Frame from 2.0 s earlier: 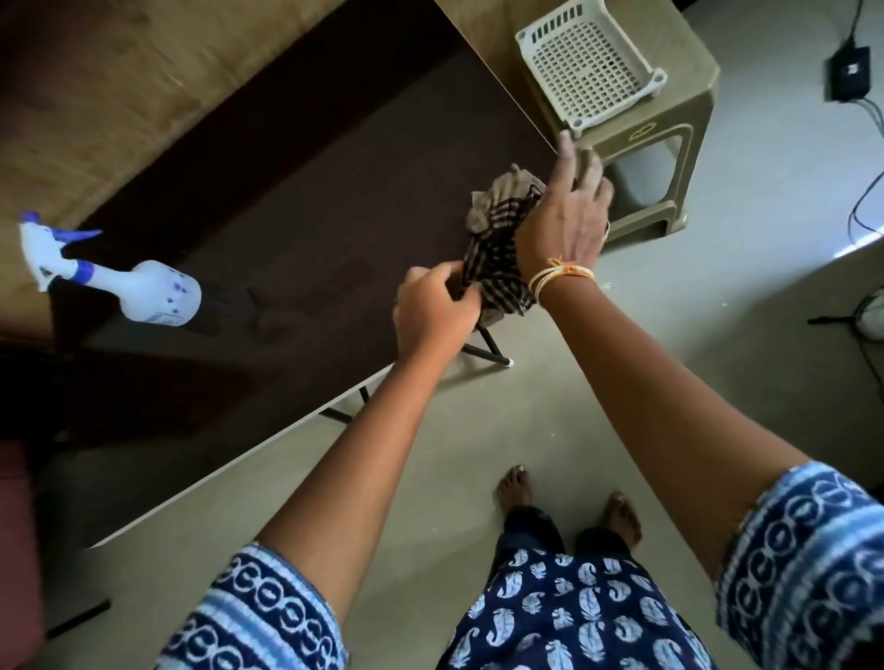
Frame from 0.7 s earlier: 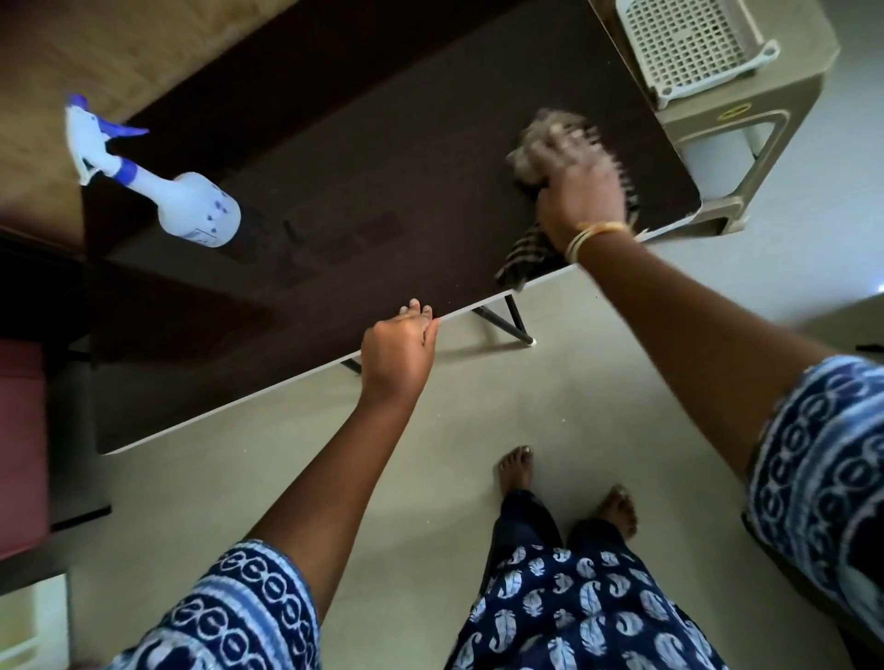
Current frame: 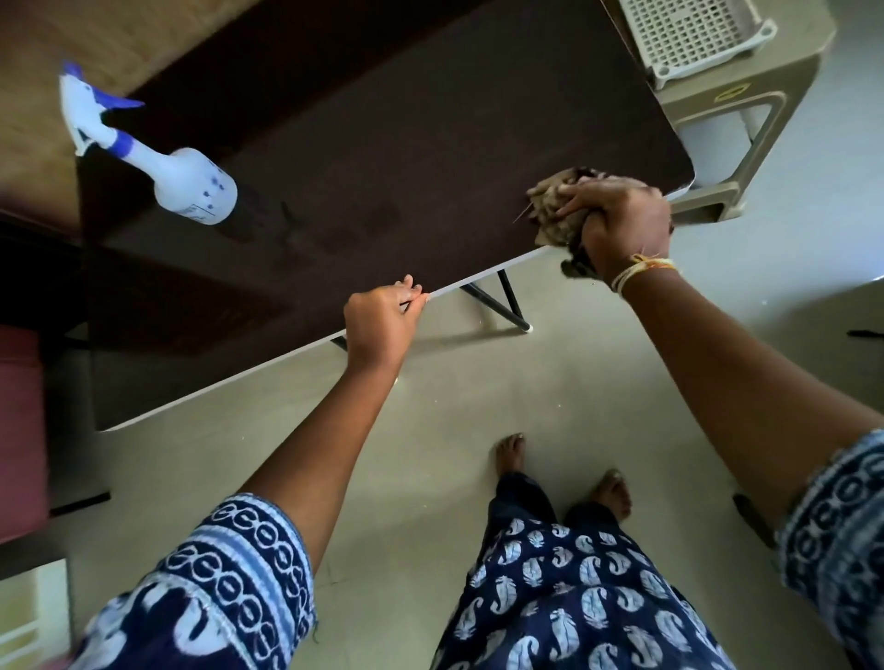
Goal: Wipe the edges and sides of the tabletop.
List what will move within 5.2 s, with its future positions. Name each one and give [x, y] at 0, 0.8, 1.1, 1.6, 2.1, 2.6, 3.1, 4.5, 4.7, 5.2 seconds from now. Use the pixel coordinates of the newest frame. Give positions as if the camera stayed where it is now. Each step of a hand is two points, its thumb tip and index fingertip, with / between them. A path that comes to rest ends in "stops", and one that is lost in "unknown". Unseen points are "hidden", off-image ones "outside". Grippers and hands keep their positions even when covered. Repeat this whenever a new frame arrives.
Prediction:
checkered cleaning cloth: [564, 214] [626, 166] [650, 175] [671, 141] [680, 124] [627, 58] [658, 186] [617, 41] outside [648, 95]
left hand: [421, 296]/[417, 290] [571, 228]/[572, 198] [591, 169]/[569, 176] [593, 162]/[590, 158] [585, 106]/[578, 77] [578, 125]/[575, 81] [576, 134]/[573, 88] [570, 78]/[557, 38] [568, 85]/[557, 39] [565, 88]/[553, 46]
right hand: [592, 215]/[562, 197] [655, 190]/[629, 162] [608, 217]/[612, 175] [698, 157]/[663, 124] [704, 153]/[662, 120] [648, 89]/[604, 67] [658, 197]/[616, 203] [619, 62]/[602, 28] outside [655, 123]/[632, 100]

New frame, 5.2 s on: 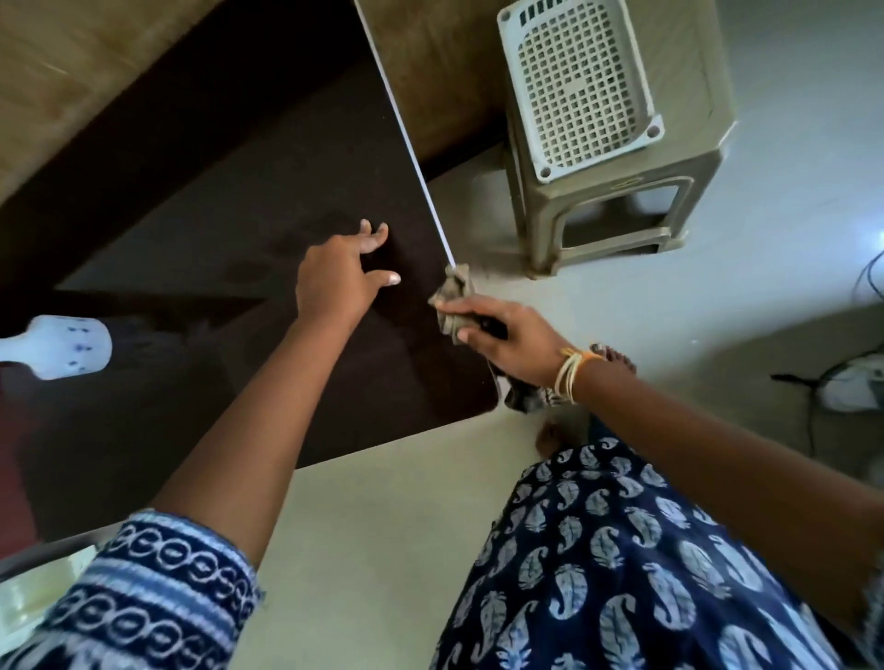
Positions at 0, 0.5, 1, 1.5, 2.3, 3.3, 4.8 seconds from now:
checkered cleaning cloth: [460, 307] [491, 383] [448, 279] [382, 99] outside outside [361, 45]
left hand: [393, 273]/[379, 221] [393, 269]/[379, 216] [391, 256]/[376, 202] [355, 145]/[303, 78] [368, 115]/[307, 4] [368, 117]/[312, 16] [365, 114]/[303, 2]
right hand: [465, 339]/[443, 313] [491, 408]/[468, 380] [435, 308]/[433, 242] [361, 117]/[403, 65] outside outside [362, 66]/[365, 17]

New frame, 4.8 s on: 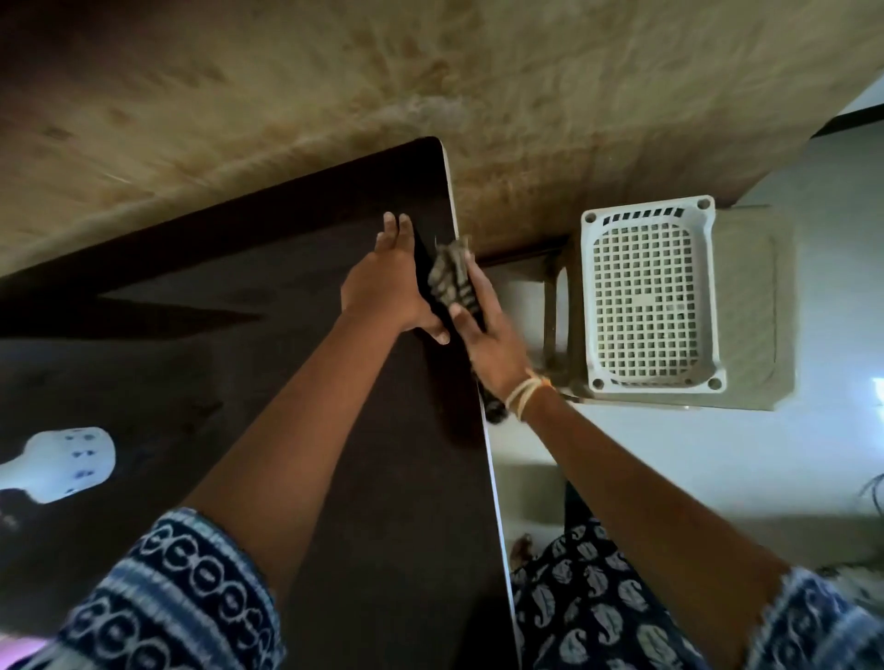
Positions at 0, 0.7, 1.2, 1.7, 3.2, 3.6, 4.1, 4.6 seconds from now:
checkered cleaning cloth: [453, 280] [437, 246] [370, 206] [385, 369] [229, 664] outside [188, 512] [234, 327]
left hand: [440, 340]/[401, 211] [442, 341]/[402, 222] [406, 431]/[370, 377] [377, 549]/[349, 485] outside outside/[167, 634] [96, 525]/[174, 497] [192, 322]/[203, 297]
right hand: [450, 303]/[463, 251] [446, 275]/[437, 229] [374, 219]/[367, 186] [392, 393]/[379, 355] outside/[230, 636] outside/[160, 639] [183, 453]/[183, 434] [228, 273]/[229, 253]

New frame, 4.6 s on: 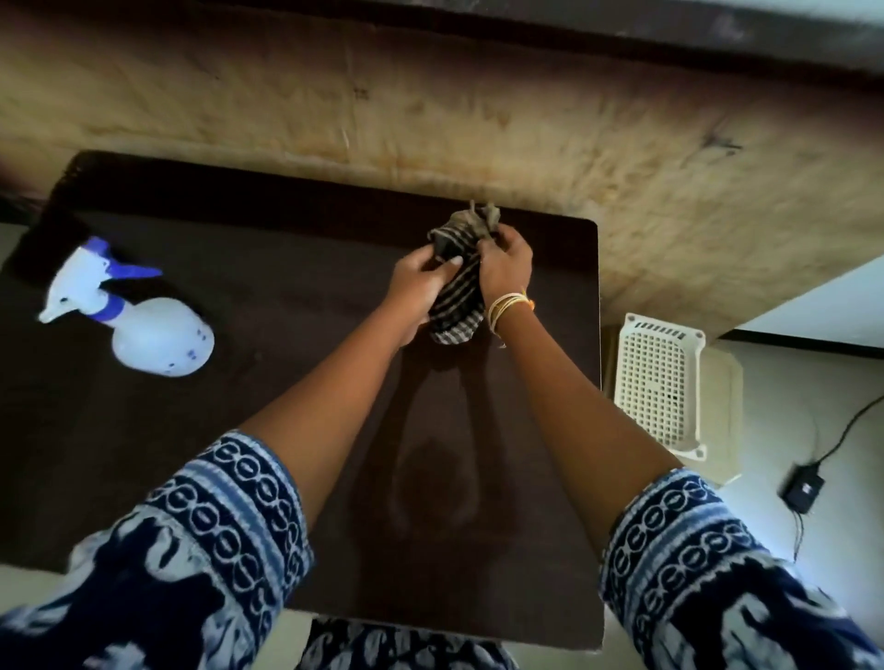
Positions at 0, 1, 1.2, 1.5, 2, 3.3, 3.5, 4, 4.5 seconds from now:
checkered cleaning cloth: [461, 273] [394, 226] [488, 238] [539, 238] [374, 227] [306, 212] [359, 219] [518, 238] [570, 255]
left hand: [460, 254]/[459, 242] [368, 276]/[369, 196] [369, 275]/[370, 193] [370, 274]/[368, 193] [371, 272]/[340, 202] [297, 268]/[278, 239] [319, 270]/[307, 238] [438, 264]/[428, 228] [417, 272]/[401, 240]
right hand: [484, 236]/[482, 224] [394, 188]/[404, 198] [493, 201]/[506, 210] [559, 202]/[578, 215] [380, 201]/[384, 186] [311, 217]/[302, 192] [368, 212]/[359, 184] [536, 236]/[535, 208] [586, 252]/[600, 237]

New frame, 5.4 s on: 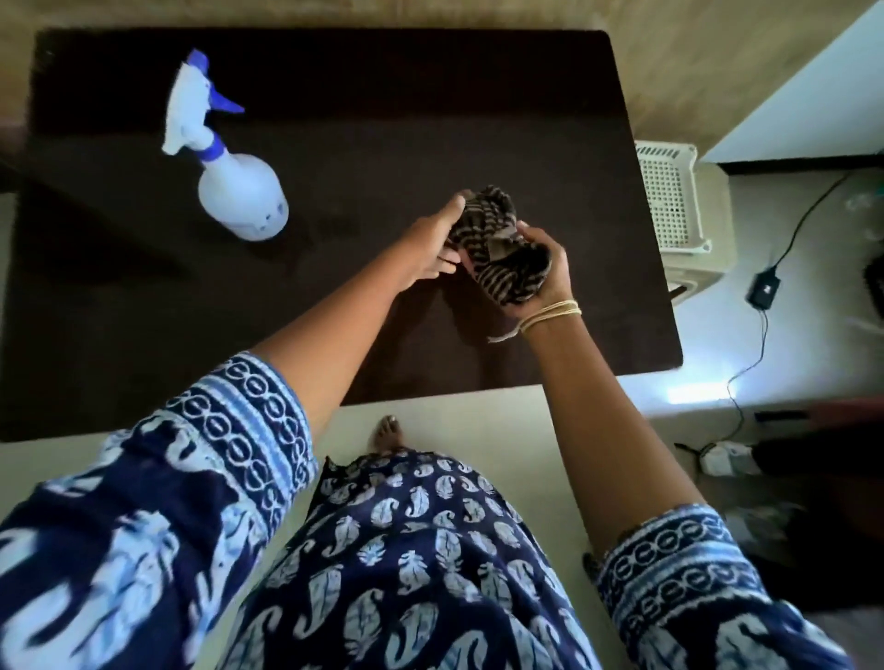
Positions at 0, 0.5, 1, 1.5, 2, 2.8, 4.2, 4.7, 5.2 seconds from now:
checkered cleaning cloth: [497, 246] [414, 359] [264, 348] [61, 290] [8, 305] [27, 417] [71, 77] [188, 49] [65, 86]
left hand: [466, 208]/[465, 239] [404, 342]/[394, 326] [232, 339]/[235, 327] [21, 298]/[33, 297] outside/[9, 401] outside/[20, 440] [34, 148]/[50, 152] [49, 154]/[68, 167] [36, 149]/[57, 168]
right hand: [509, 230]/[482, 227] [413, 369]/[396, 335] [240, 344]/[244, 328] [46, 279]/[46, 263] outside/[21, 316] outside/[23, 404] [10, 42]/[54, 47] outside/[189, 16] [51, 56]/[49, 18]

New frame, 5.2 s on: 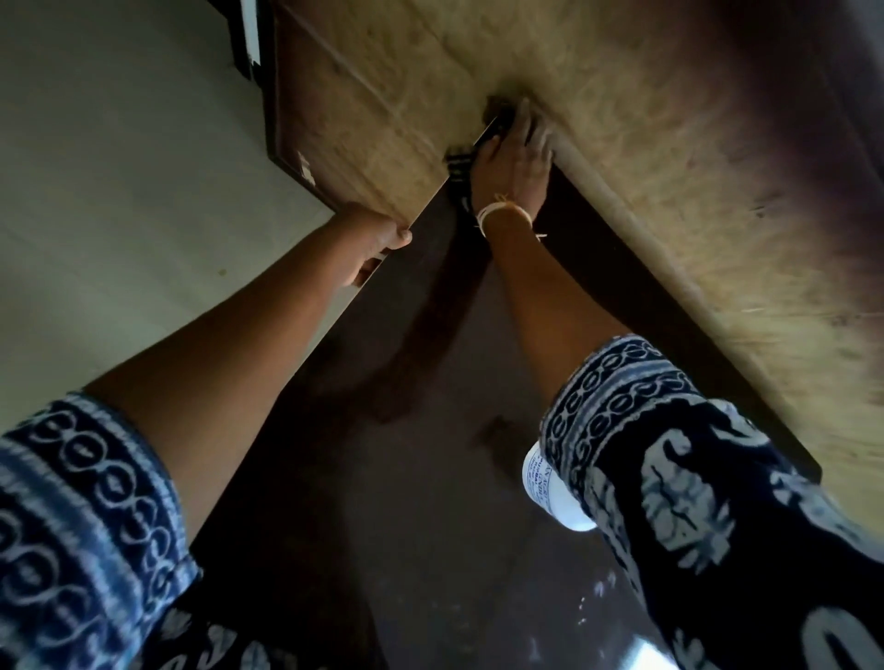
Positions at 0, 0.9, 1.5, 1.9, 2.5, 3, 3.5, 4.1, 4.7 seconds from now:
checkered cleaning cloth: [470, 169] [204, 526] outside [371, 637] [616, 352] [625, 296] [513, 155] [353, 316] [170, 612]
left hand: [416, 238]/[397, 235] [149, 546]/[189, 528] outside [282, 569]/[313, 572] [570, 341]/[566, 323] [502, 219]/[494, 196] [436, 183]/[450, 166] [326, 324]/[344, 327] [146, 567]/[176, 547]
right hand: [496, 152]/[522, 116] [225, 550]/[190, 482] outside [403, 655]/[383, 604] [648, 341]/[653, 336] [667, 288]/[673, 296] [503, 190]/[518, 155] [347, 353]/[353, 311] [172, 651]/[169, 607]

